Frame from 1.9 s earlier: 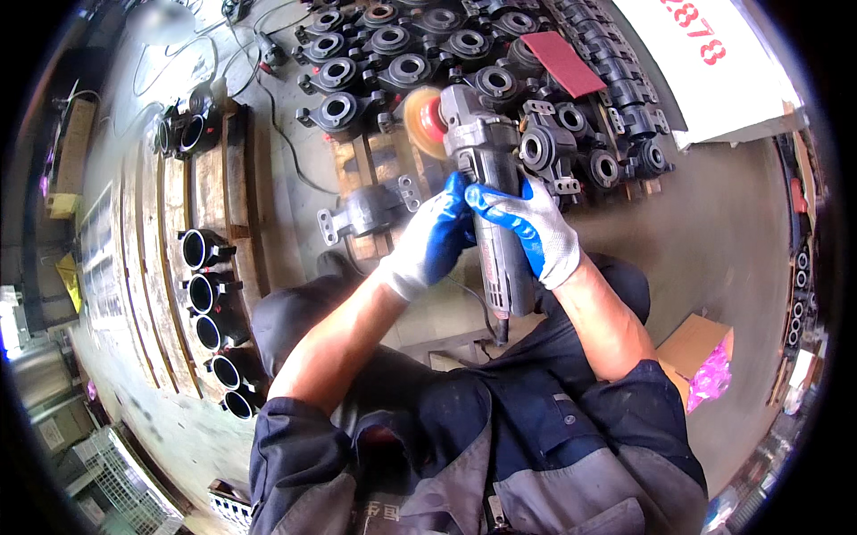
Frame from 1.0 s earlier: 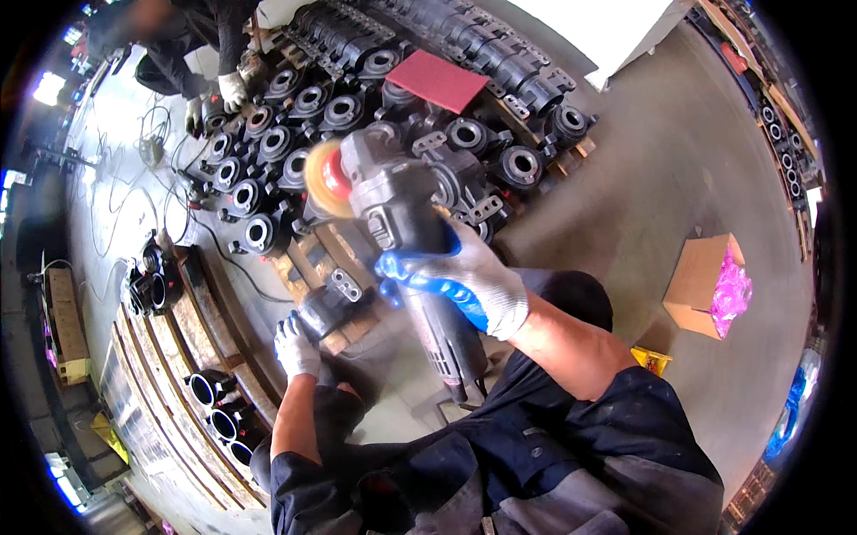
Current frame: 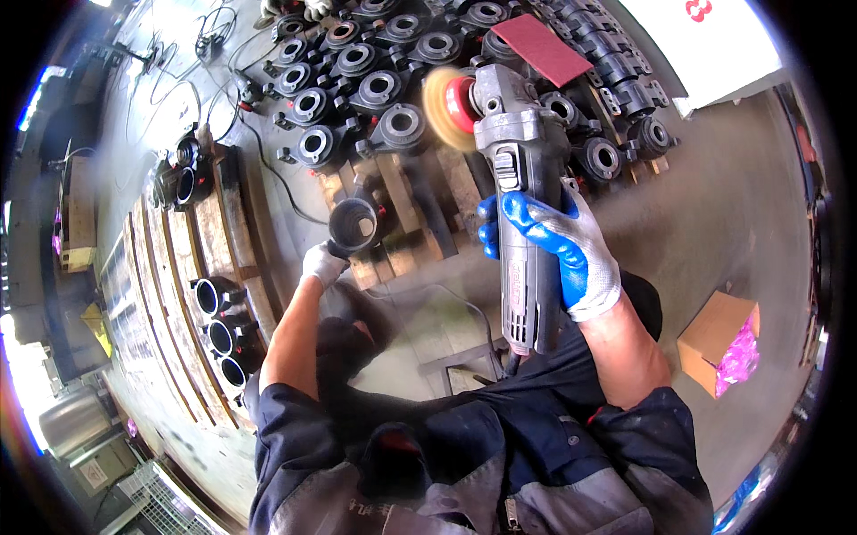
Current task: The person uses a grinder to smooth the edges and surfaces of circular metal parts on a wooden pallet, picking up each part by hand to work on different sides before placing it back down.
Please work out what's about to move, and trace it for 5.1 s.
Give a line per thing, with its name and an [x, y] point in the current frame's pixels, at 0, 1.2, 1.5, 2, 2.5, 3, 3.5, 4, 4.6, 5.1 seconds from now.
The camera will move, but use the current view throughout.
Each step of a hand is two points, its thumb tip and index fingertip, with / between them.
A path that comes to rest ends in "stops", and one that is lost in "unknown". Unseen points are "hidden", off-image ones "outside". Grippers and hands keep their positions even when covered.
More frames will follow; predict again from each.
angle grinder with wire cup brush: [524, 198] [517, 202] [519, 208] [502, 222] [456, 243] [449, 236] [453, 236] [450, 231] [432, 252] [409, 260]
black circular metal housing with two lugs: [355, 223] [374, 243] stops
left hand: [347, 259]/[342, 255] [336, 260]/[341, 249] [342, 265]/[344, 248] [405, 300]/[406, 265] [430, 235]/[449, 228] [441, 211]/[455, 217] [430, 201]/[457, 221] [434, 200]/[453, 208] [433, 241]/[440, 241] [398, 252]/[417, 258]
right hand: [518, 205]/[501, 183] [512, 208]/[496, 189] [514, 212]/[499, 194] [496, 233]/[480, 211] [456, 256]/[449, 231] [448, 235]/[436, 221] [447, 230]/[436, 215] [442, 229]/[434, 214] [433, 229]/[419, 234] [401, 237]/[392, 246]

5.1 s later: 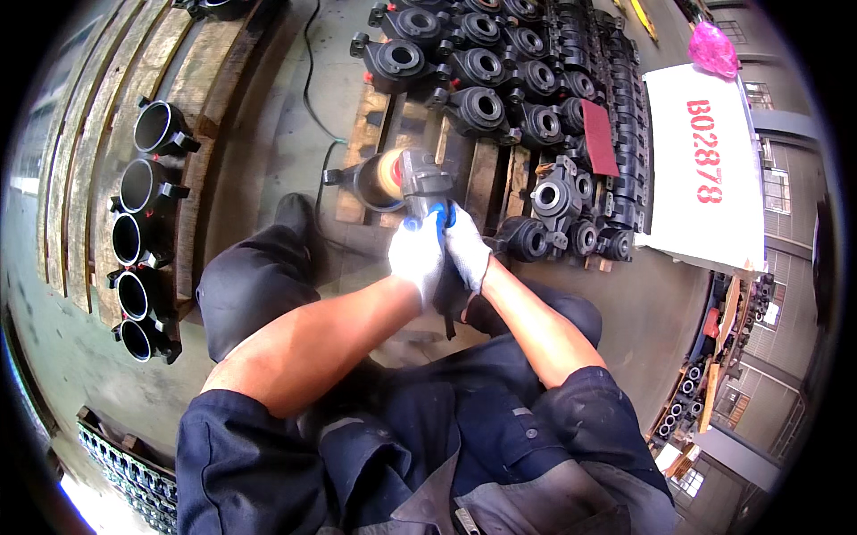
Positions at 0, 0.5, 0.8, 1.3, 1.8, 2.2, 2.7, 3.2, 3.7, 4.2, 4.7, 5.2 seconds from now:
angle grinder with wire cup brush: [434, 221] [412, 232] [436, 251] [447, 227] [432, 269] [449, 263] [470, 238] [466, 245] [458, 262] [444, 254] [453, 267] [441, 238]
left hand: [440, 208]/[436, 223] [411, 223]/[415, 240] [440, 246]/[441, 263] [449, 220]/[448, 232] [436, 265]/[431, 271] [454, 266]/[445, 270] [469, 230]/[466, 249] [470, 243]/[463, 261] [464, 259]/[451, 271] [444, 254]/[436, 262] [460, 266]/[451, 277] [448, 239]/[439, 254]
right hand: [440, 196]/[423, 198] [402, 229]/[400, 216] [426, 260]/[427, 239] [439, 224]/[433, 210] [423, 272]/[417, 252] [442, 271]/[442, 248] [464, 237]/[461, 224] [463, 244]/[460, 230] [455, 264]/[452, 246] [441, 254]/[440, 239] [450, 272]/[445, 253] [443, 238]/[435, 224]

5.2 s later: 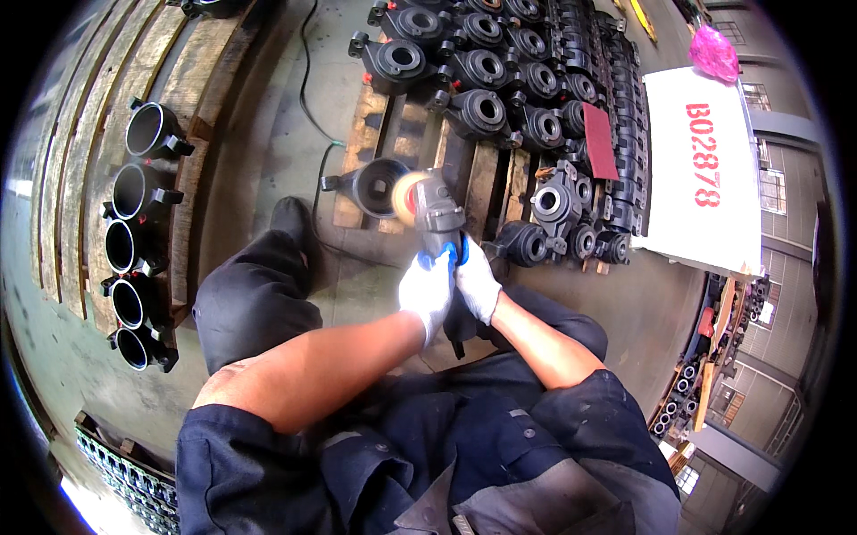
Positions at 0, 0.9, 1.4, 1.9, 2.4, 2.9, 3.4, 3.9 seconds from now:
angle grinder with wire cup brush: [442, 245] [425, 241] [418, 237] [416, 235] [420, 232] [496, 222] [546, 229] [555, 244]
left hand: [449, 247]/[440, 261] [432, 241]/[426, 246] [419, 237]/[418, 248] [415, 238]/[417, 248] [419, 232]/[418, 248] [471, 235]/[464, 217] [338, 189]/[336, 168] [421, 215]/[391, 230]
right hand: [444, 244]/[435, 230] [420, 239]/[415, 222] [412, 239]/[413, 217] [411, 238]/[410, 221] [413, 232]/[409, 218] [489, 209]/[490, 197] [539, 227]/[532, 210] [554, 243]/[543, 228]

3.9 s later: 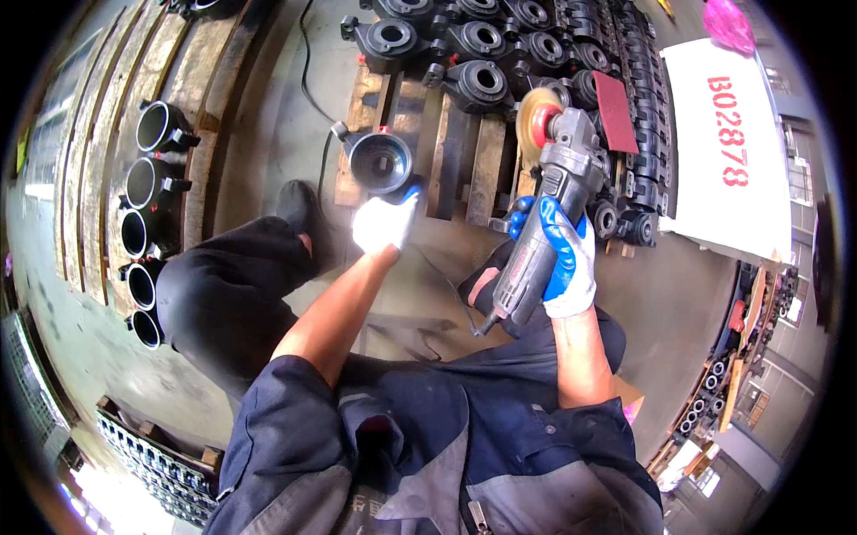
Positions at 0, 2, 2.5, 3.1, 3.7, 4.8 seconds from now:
angle grinder with wire cup brush: [552, 211] [413, 195] [386, 162] [354, 126] [371, 139] [519, 172]
left hand: [421, 192]/[393, 209] [414, 190]/[420, 200] [373, 154]/[401, 157] [338, 130]/[363, 118] [359, 133]/[376, 131] [462, 146]/[488, 161]
right hand: [549, 210]/[539, 196] [398, 197]/[399, 183] [361, 169]/[374, 170] [313, 148]/[341, 144] [340, 155]/[360, 149] [521, 175]/[506, 161]

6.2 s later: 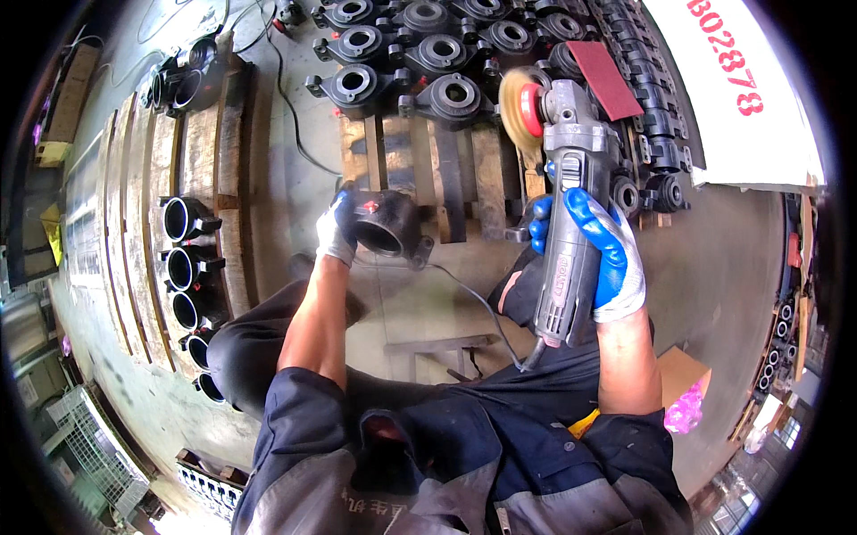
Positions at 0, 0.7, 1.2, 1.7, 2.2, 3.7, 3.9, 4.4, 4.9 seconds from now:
angle grinder with wire cup brush: [576, 203] [577, 200] [582, 213] [597, 225] [599, 226] [510, 230] [501, 228] [504, 220] [488, 211]
black circular metal housing with two lugs: [386, 222] [393, 215] [386, 213] stops
left hand: [345, 188]/[357, 187] [362, 174]/[363, 178] [354, 191]/[347, 192] [409, 189]/[342, 207] [401, 227]/[362, 174] [507, 199]/[527, 213] [497, 198]/[512, 212] [490, 185]/[515, 204] [469, 175]/[499, 189]
right hand: [579, 203]/[559, 187] [580, 202]/[557, 187] [586, 216]/[564, 197] [599, 226]/[575, 205] [606, 232]/[581, 211] [513, 235]/[500, 202] [499, 236]/[489, 202] [504, 223]/[489, 196] [487, 205]/[465, 185]

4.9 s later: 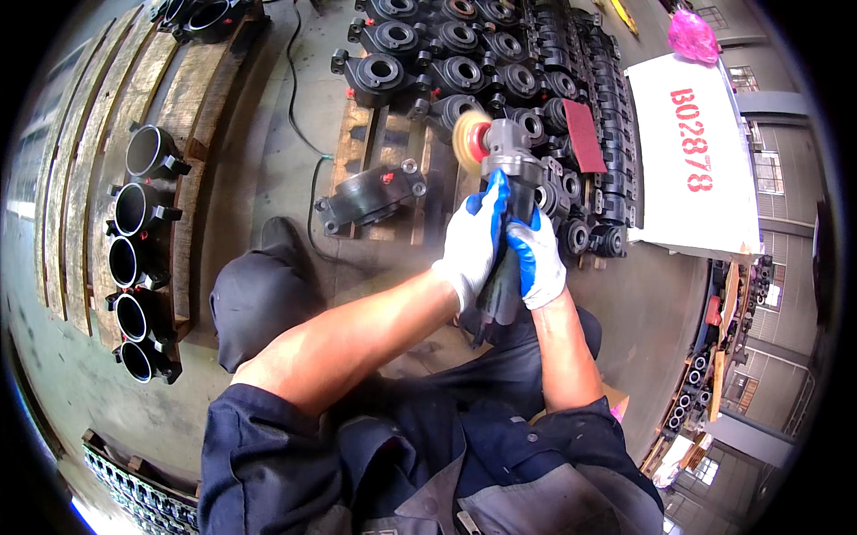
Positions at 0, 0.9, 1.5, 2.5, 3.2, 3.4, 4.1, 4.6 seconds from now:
angle grinder with wire cup brush: [508, 215] [411, 237] [406, 247] [457, 217] [448, 212] stops
left hand: [502, 182]/[514, 201] [405, 222]/[424, 230] [399, 233]/[419, 247] [457, 214]/[462, 219] [447, 207]/[455, 208] stops
right hand: [515, 210]/[493, 190] [399, 242]/[404, 223] [395, 259]/[398, 233] [452, 204]/[445, 206] [451, 197]/[449, 200] stops

